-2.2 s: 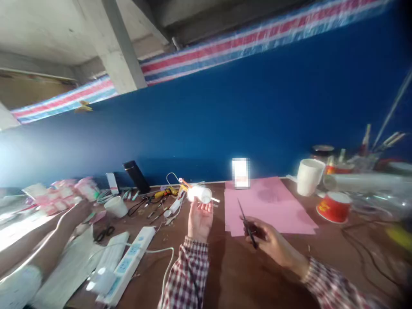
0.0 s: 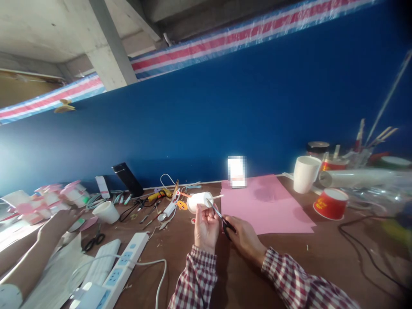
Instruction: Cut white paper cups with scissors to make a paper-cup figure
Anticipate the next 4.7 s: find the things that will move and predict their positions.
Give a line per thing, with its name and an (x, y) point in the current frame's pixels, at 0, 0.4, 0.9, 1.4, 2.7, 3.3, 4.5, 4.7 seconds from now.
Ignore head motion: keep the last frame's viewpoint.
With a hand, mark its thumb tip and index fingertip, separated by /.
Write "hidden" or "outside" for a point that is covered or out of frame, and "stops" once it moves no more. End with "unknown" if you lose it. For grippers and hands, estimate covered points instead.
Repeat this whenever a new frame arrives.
white paper-cup figure with orange cat face: (200, 202) (200, 202) (202, 202) (201, 202) (202, 203) (204, 204) (200, 206) (208, 205)
black-handled scissors: (223, 221) (223, 224) (224, 223) (223, 223) (224, 223) (225, 224) (248, 224) (247, 212)
right hand: (228, 228)/(220, 224) (227, 231)/(221, 228) (227, 232)/(221, 227) (227, 231)/(220, 227) (227, 232)/(222, 230) (225, 231)/(224, 231) (244, 227)/(239, 223) (242, 216)/(241, 206)

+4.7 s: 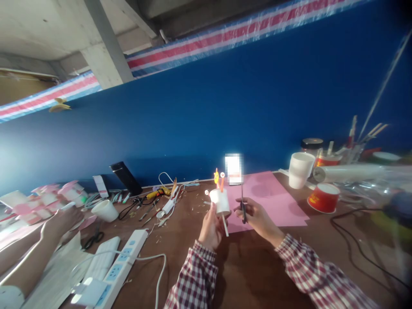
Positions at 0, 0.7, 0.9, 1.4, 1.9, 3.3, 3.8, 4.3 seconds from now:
white paper-cup figure with orange cat face: (205, 201) (233, 198) (231, 198) (219, 195) (227, 198) (235, 201) stops
black-handled scissors: (243, 207) (244, 205) (243, 206) (244, 231) (244, 229) (247, 228) stops
right hand: (237, 210)/(237, 201) (236, 207)/(240, 202) (236, 208)/(237, 201) (246, 237)/(243, 235) (246, 232)/(241, 233) (244, 230)/(247, 237) stops

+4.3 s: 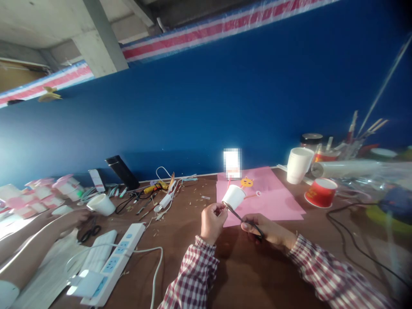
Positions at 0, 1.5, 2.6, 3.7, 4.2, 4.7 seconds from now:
white paper-cup figure with orange cat face: (234, 197) (233, 201) (234, 202) (235, 206) stops
black-handled scissors: (245, 222) (245, 223) (245, 226) (272, 197) (274, 201) (277, 198)
left hand: (227, 208)/(227, 209) (226, 211)/(226, 213) (228, 207)/(226, 214) (230, 216)/(235, 210) unknown
right hand: (244, 225)/(247, 232) (240, 230)/(249, 233) (239, 232)/(248, 235) (268, 202)/(275, 201) (270, 204)/(278, 198) (276, 201)/(282, 194)

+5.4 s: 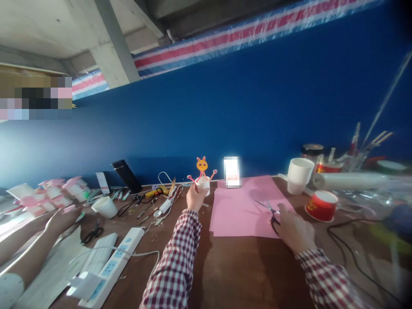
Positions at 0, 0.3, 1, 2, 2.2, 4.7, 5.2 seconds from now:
black-handled scissors: (273, 214) (270, 212) (271, 214) (279, 217) (273, 226) (277, 233) (277, 233)
left hand: (207, 189)/(200, 186) (208, 187)/(201, 185) (205, 189)/(195, 183) (241, 234)/(243, 229) (242, 234)/(243, 231) stops
right hand: (274, 216)/(279, 208) (272, 216)/(276, 211) (271, 218)/(275, 212) (278, 223)/(287, 223) (277, 229)/(282, 231) unknown

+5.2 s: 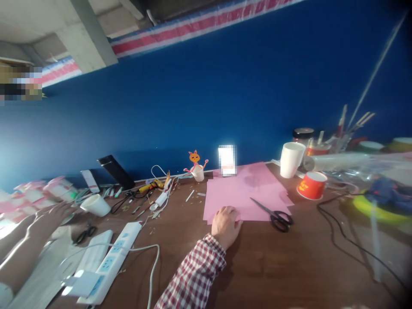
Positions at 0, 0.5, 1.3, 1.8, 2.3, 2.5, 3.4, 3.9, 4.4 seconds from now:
black-handled scissors: (272, 214) (272, 214) (269, 211) (272, 200) (270, 199) (270, 199) (271, 199) (277, 202) (277, 202)

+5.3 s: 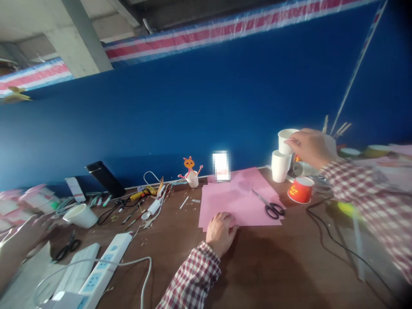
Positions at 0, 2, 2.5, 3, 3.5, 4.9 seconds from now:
black-handled scissors: (269, 206) (269, 206) (269, 206) (268, 205) (267, 207) (235, 209)
plain white paper cup: (288, 141) (254, 186) (237, 205) (233, 207) (226, 205) (225, 202)
right hand: (286, 142)/(291, 142) (262, 184)/(262, 184) (245, 202)/(242, 201) (271, 207)/(274, 208) (270, 210)/(273, 210) (239, 217)/(235, 206)

